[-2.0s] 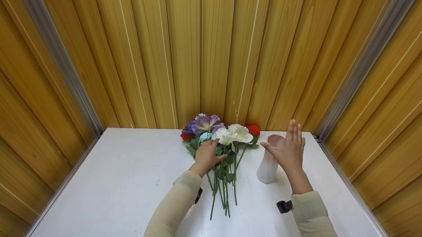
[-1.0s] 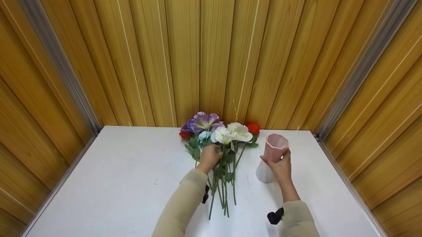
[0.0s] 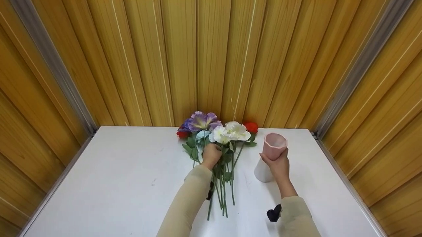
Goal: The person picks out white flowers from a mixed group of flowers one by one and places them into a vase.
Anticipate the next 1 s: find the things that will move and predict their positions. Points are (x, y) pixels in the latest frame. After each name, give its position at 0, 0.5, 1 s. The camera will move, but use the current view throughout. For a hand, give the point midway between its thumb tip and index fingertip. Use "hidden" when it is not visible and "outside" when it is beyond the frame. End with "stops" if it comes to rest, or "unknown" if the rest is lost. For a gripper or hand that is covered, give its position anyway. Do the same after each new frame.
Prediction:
white iris flower: (220, 135) (220, 130) (218, 122)
left hand: (223, 156) (223, 148) (222, 140)

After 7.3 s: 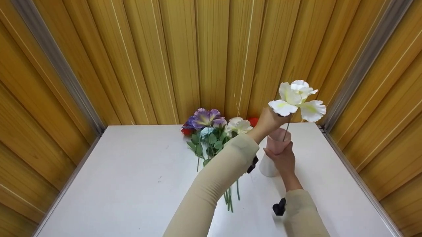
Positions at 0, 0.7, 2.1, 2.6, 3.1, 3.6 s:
white iris flower: (295, 101) (296, 117) (294, 131) stops
left hand: (293, 115) (293, 128) (290, 140) (292, 141) (290, 142) (267, 128)

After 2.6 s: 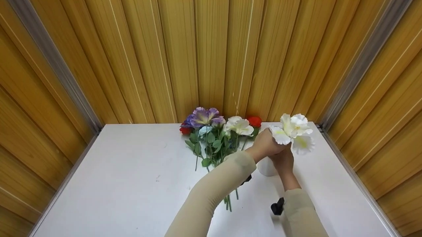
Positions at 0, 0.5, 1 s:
left hand: (291, 140) (289, 142) (266, 127)

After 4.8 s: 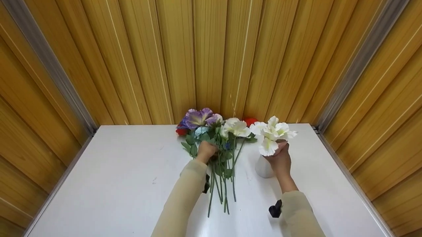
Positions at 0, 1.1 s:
large white rose: (216, 120) (217, 109)
left hand: (219, 153) (218, 143)

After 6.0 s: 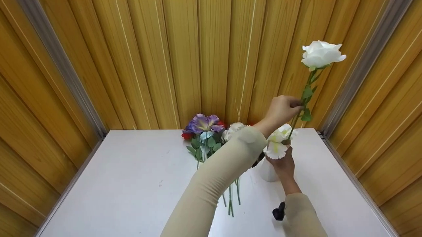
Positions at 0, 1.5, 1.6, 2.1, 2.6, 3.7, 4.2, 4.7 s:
large white rose: (321, 57) (320, 83) (315, 85) (323, 100) (317, 106) (306, 121) stops
left hand: (307, 108) (305, 128) (304, 129) (301, 137) (295, 142) (291, 144) (293, 142) (290, 140)

